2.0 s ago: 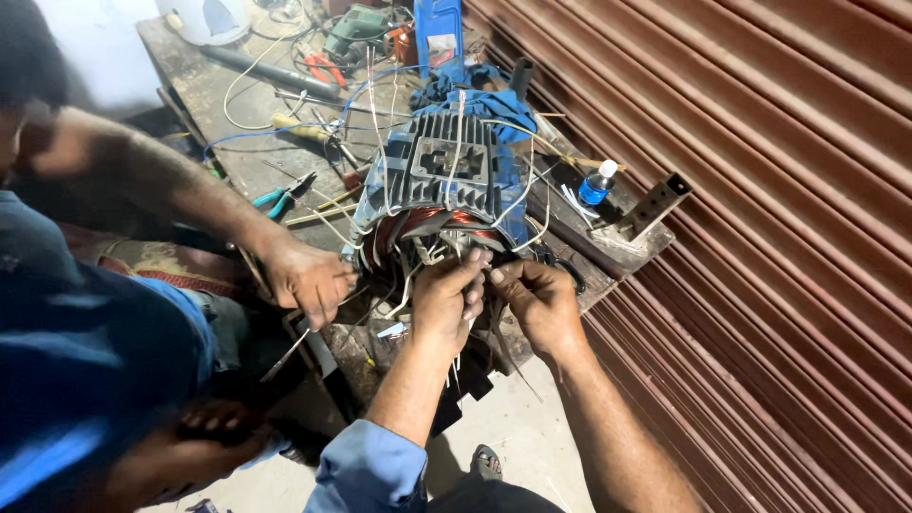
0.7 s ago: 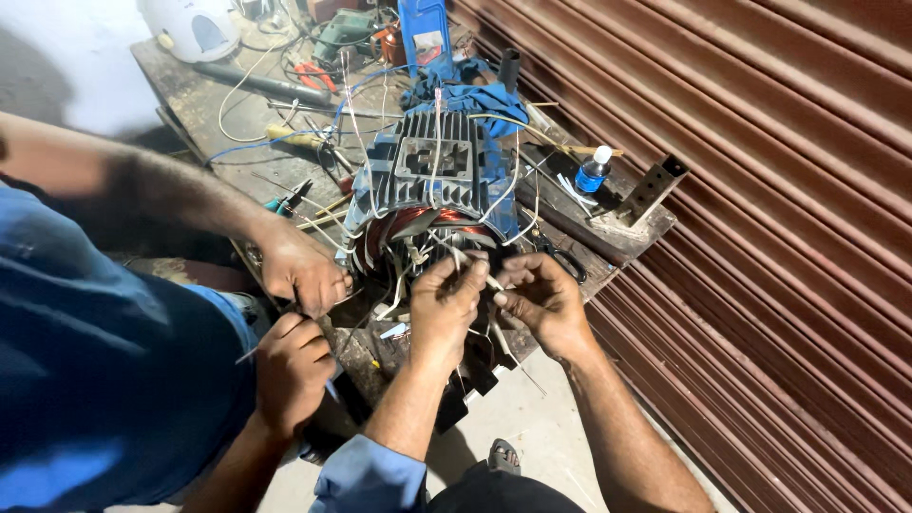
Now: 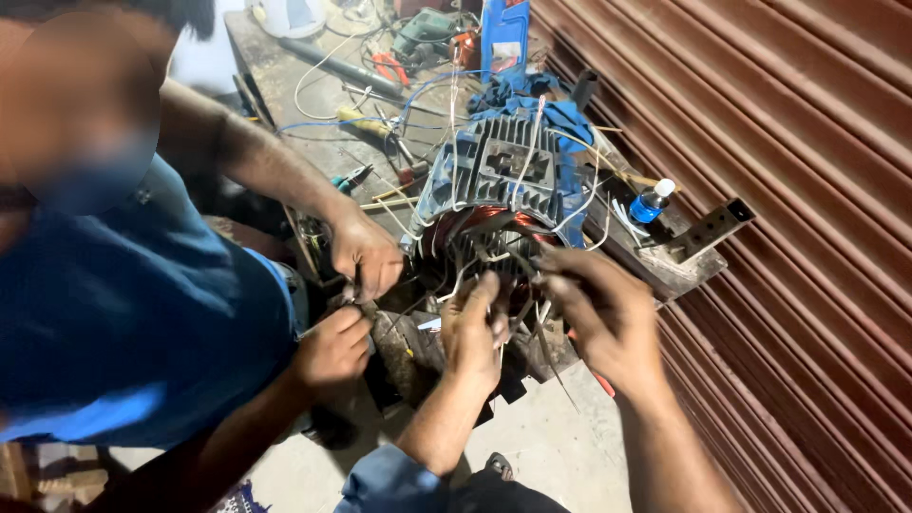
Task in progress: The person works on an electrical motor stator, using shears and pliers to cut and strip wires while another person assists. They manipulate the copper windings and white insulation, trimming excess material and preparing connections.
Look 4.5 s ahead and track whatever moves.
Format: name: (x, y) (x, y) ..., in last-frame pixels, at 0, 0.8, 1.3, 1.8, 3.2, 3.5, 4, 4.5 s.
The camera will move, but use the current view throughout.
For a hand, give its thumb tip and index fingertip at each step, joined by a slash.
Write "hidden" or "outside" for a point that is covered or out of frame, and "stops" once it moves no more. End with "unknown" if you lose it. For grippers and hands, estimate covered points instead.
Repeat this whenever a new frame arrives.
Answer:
thick cream-sleeved winding lead: (510, 265) (508, 278) (510, 285) (506, 288) (486, 268) (499, 273) (500, 273) (499, 282)
left hand: (488, 278)/(494, 285) (488, 261)/(474, 253) (492, 259)/(483, 253) (462, 241)/(476, 256) (470, 255)/(468, 261) (482, 260)/(481, 260) (482, 257)/(479, 260) (489, 263)/(485, 261)
right hand: (556, 287)/(551, 266) (525, 275)/(518, 297) (523, 274)/(507, 282) (524, 299)/(507, 288) (504, 273)/(503, 272) (519, 284)/(518, 273) (514, 287)/(515, 275) (508, 291)/(513, 279)

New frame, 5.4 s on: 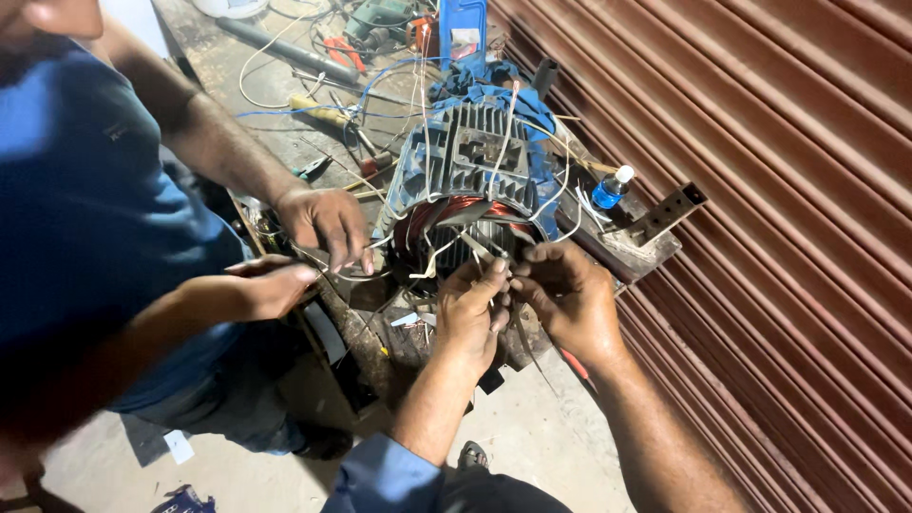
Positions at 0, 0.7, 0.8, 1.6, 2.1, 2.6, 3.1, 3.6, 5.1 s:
thick cream-sleeved winding lead: (502, 271) (507, 281) (507, 283) (447, 283) (455, 256) (444, 262) (434, 263) (443, 269) (431, 274)
left hand: (500, 265)/(501, 270) (500, 269)/(502, 278) (505, 270)/(504, 281) (444, 280)/(425, 254) (457, 265)/(450, 260) (448, 274)/(438, 265) (446, 278)/(437, 257) (425, 242)/(443, 248) (416, 274)/(425, 242)
right hand: (521, 283)/(531, 260) (523, 293)/(532, 269) (525, 293)/(532, 270) (437, 266)/(435, 255) (472, 273)/(463, 247) (470, 276)/(434, 246) (460, 283)/(419, 251) (474, 275)/(458, 263) (462, 291)/(444, 272)

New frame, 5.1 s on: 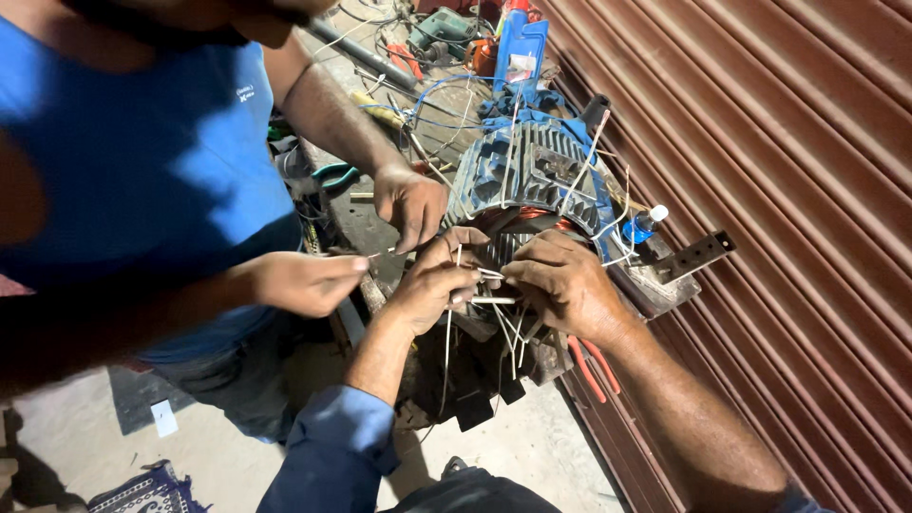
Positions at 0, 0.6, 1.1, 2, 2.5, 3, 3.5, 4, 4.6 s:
thick cream-sleeved winding lead: (490, 274) (501, 282) (504, 271) (507, 273) (520, 266) (517, 267) (528, 275) (534, 282) (563, 262)
left hand: (473, 272)/(484, 244) (493, 284)/(495, 279) (494, 270)/(495, 268) (503, 274)/(501, 268) (507, 264)/(509, 251) (502, 270)/(510, 245) (504, 273)/(517, 264) (497, 284)/(527, 270) (536, 246)/(533, 232)
right hand: (520, 293)/(508, 272) (516, 293)/(512, 279) (512, 279)/(516, 262) (516, 284)/(519, 269) (539, 278)/(539, 267) (531, 287)/(532, 251) (549, 288)/(549, 275) (549, 292)/(560, 278) (576, 301)/(596, 283)

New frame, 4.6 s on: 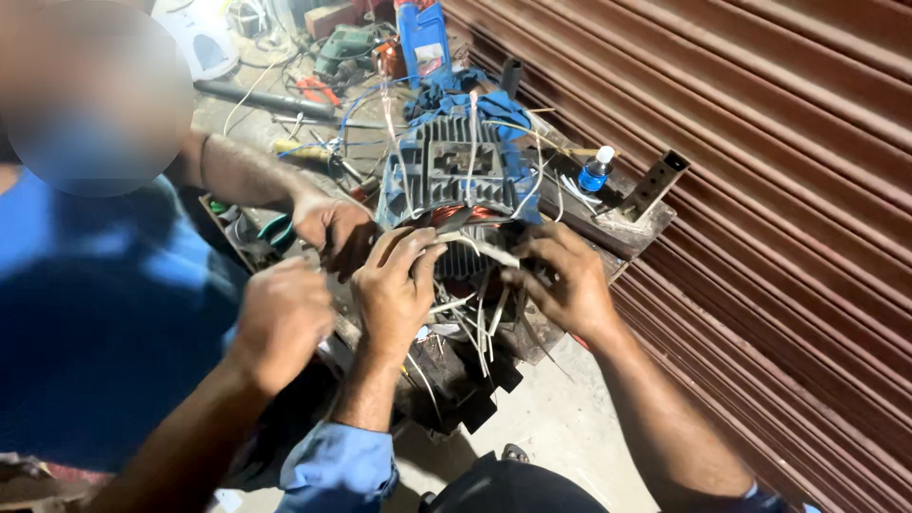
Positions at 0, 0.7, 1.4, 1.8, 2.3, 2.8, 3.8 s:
thick cream-sleeved winding lead: (477, 247) (454, 244) stops
thin white-sleeved lead wire: (477, 338) (477, 338) (477, 338) (467, 355) (469, 352) (457, 343) (438, 341)
left hand: (439, 243)/(429, 231) (417, 326)/(398, 306) (399, 318)/(395, 311) (475, 384)/(458, 332) (470, 388)/(472, 362) (457, 376)/(453, 362) (438, 363)/(442, 342)
right hand: (505, 278)/(517, 255) (567, 270)/(571, 272) (501, 311)/(488, 297) (488, 346)/(470, 325) (479, 331)/(464, 309) (480, 325)/(463, 310) (452, 348)/(447, 323)

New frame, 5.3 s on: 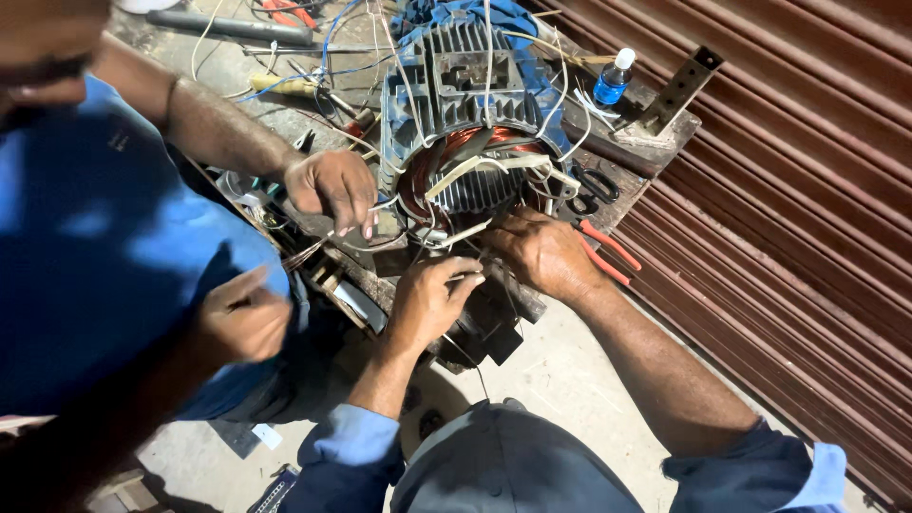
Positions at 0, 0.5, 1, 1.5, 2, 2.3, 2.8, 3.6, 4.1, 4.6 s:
left hand: (481, 275)/(479, 263) (478, 264)/(472, 254) (473, 266)/(468, 262) (476, 266)/(468, 263) (467, 281)/(449, 260) (468, 282)/(456, 244) (468, 283)/(458, 243) (462, 284)/(462, 247) (460, 285)/(452, 240) (456, 286)/(449, 248)
right hand: (494, 263)/(489, 236) (497, 258)/(486, 235) (497, 264)/(486, 248) (495, 265)/(487, 251) (498, 273)/(484, 262) (493, 273)/(475, 256) (500, 284)/(476, 266) (498, 271)/(491, 254) (485, 287)/(488, 272) (492, 286)/(480, 277)

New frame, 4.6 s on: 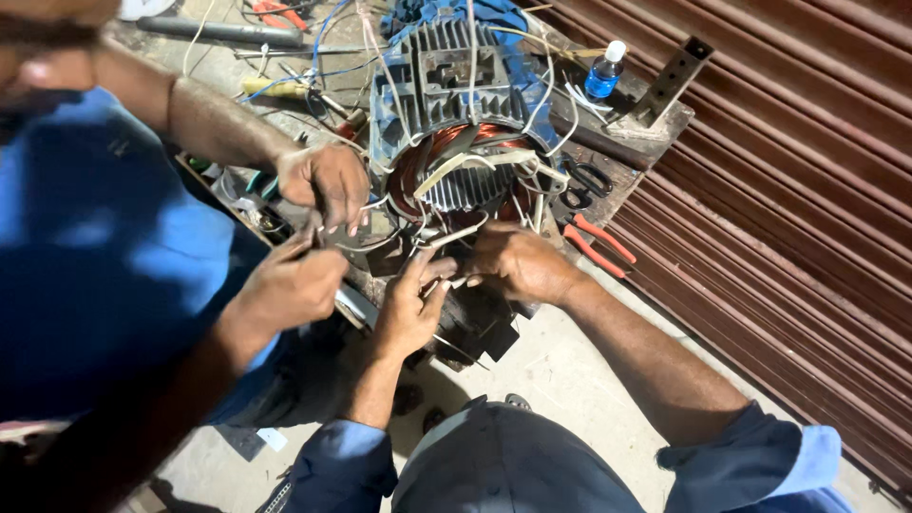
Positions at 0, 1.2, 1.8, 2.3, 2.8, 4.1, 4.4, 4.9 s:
thin white-sleeved lead wire: (460, 281) (520, 264) (510, 264) (514, 259) (520, 250) (527, 263) (523, 255) (515, 248)
left hand: (445, 283)/(438, 246) (519, 297)/(521, 284) (489, 281)/(492, 264) (519, 278)/(499, 242) (533, 257)/(509, 256) (524, 264)/(519, 255) (521, 263)/(514, 253) (512, 260)/(508, 257)
right hand: (481, 283)/(469, 274) (540, 261)/(519, 245) (534, 266)/(510, 244) (531, 255)/(518, 233) (542, 247)/(521, 226) (531, 262)/(537, 254) (535, 257)/(524, 243) (534, 249)/(523, 237)

